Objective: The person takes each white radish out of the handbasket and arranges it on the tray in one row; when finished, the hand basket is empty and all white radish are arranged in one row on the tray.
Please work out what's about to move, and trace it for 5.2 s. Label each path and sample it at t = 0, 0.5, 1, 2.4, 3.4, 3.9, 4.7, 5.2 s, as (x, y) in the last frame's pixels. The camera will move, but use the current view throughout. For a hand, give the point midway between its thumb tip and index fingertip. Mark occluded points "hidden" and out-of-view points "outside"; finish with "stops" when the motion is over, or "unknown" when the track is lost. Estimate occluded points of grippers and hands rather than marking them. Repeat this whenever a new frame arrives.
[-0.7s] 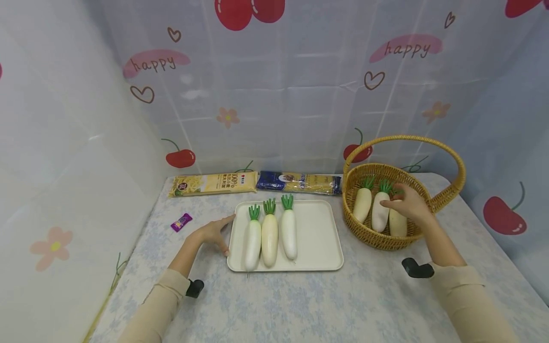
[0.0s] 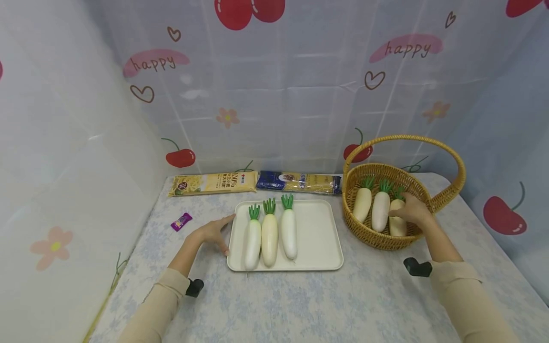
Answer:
cream-white radish with green top: (397, 216) (395, 216) (395, 216) hidden (369, 203) (359, 206) (342, 223) (325, 224)

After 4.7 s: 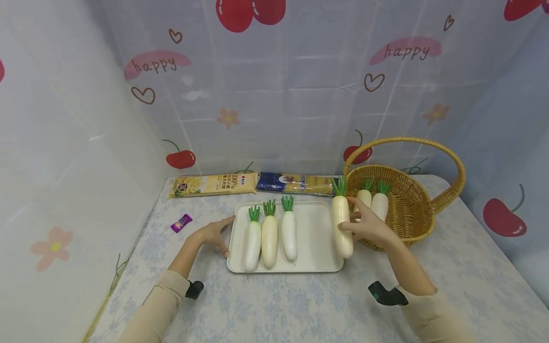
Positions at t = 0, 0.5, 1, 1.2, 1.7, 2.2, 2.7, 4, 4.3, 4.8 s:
cream-white radish with green top: (342, 224) (325, 226) (318, 228) (317, 230) (313, 234) (302, 233) stops
right hand: (345, 210) (328, 213) (321, 217) (319, 218) (316, 223) (316, 224) (323, 216) (377, 191) (381, 194) (382, 200)

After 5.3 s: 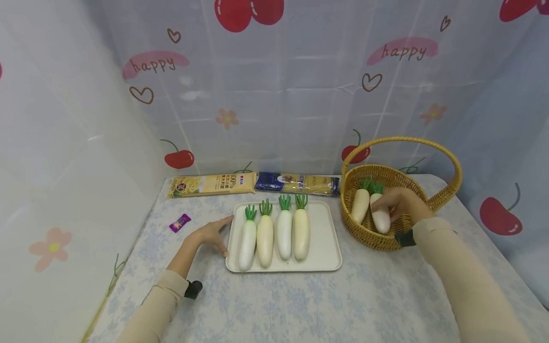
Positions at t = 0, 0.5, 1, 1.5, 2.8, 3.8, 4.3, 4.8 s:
white radish with green top: (380, 211) (384, 203) (378, 201) (373, 207) (324, 237) (315, 237) (312, 238) (309, 239)
right hand: (378, 204) (381, 196) (376, 194) (374, 195) (325, 221) (318, 226) (316, 228) (312, 229)

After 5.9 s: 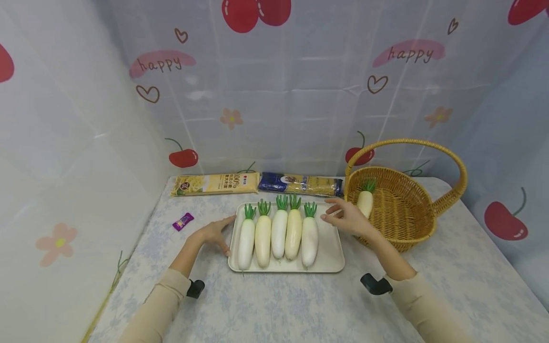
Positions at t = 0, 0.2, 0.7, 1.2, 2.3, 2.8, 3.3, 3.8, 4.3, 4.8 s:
cream-white radish with green top: (365, 203) (365, 203) (365, 203) (365, 203) (367, 207) (376, 204) (383, 198) (384, 198) (366, 215) (350, 228)
right hand: (327, 208) (346, 190) (370, 172) (370, 181) (365, 200) (373, 198) (381, 191) (385, 186) (370, 200) (353, 211)

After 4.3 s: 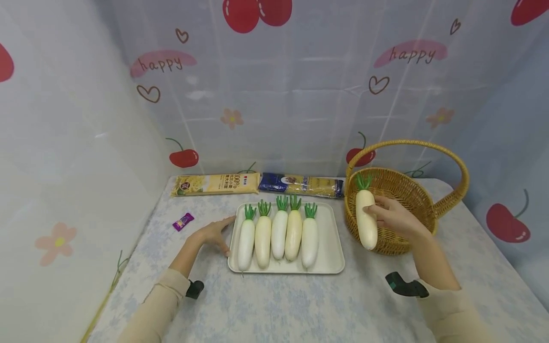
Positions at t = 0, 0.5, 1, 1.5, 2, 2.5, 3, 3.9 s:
cream-white radish with green top: (366, 217) (349, 230) (329, 237) stops
right hand: (370, 201) (354, 213) (333, 221) (329, 225) (329, 225) (330, 228) (330, 229) (328, 234)

